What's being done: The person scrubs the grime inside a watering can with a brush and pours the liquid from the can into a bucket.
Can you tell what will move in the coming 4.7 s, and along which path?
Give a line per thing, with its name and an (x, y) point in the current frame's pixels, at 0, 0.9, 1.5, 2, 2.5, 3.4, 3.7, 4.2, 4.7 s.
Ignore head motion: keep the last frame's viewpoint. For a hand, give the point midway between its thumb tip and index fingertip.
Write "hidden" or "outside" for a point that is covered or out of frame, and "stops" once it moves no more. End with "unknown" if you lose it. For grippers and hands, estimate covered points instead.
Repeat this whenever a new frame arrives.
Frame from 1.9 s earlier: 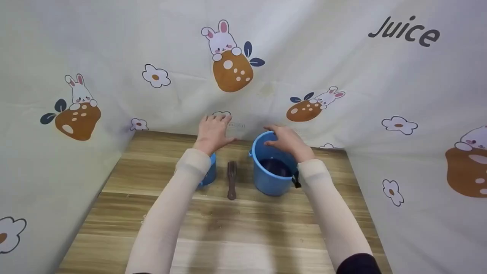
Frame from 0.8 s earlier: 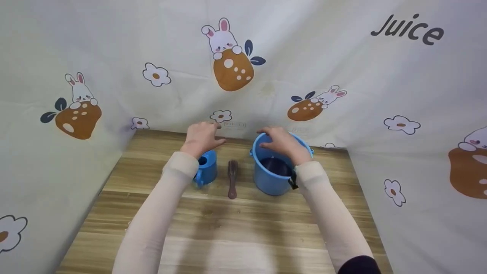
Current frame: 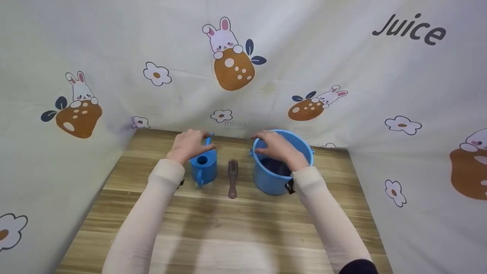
left hand: (210, 144) (199, 157) (194, 165) (193, 170) (193, 174) (197, 183) (198, 183) (200, 179) (200, 179)
right hand: (249, 147) (243, 157) (239, 163) (237, 167) (233, 172) (229, 181) (230, 183) (229, 188) (229, 190)

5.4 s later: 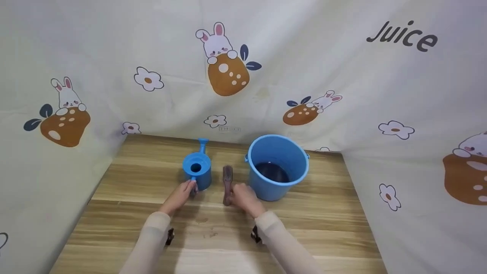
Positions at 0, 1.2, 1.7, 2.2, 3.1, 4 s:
brown scrub brush: (228, 184) (228, 183) (222, 181) (225, 177) (221, 158) (214, 168)
left hand: (193, 188) (193, 187) (193, 187) (193, 187) (201, 191) (204, 187)
right hand: (227, 199) (226, 202) (228, 201) (227, 187) (227, 174) (224, 169)

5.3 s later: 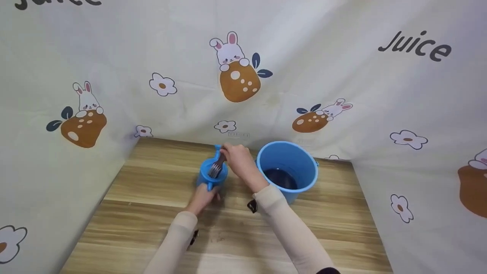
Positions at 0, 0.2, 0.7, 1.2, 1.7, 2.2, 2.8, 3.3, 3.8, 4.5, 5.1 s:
brown scrub brush: (219, 164) (219, 163) (219, 166) (218, 168) (219, 171) (217, 176) (217, 176) (217, 176) (219, 175) stops
right hand: (218, 153) (218, 153) (218, 157) (216, 160) (216, 167) (214, 177) (212, 178) (213, 176) (216, 174) (222, 172) (219, 176)

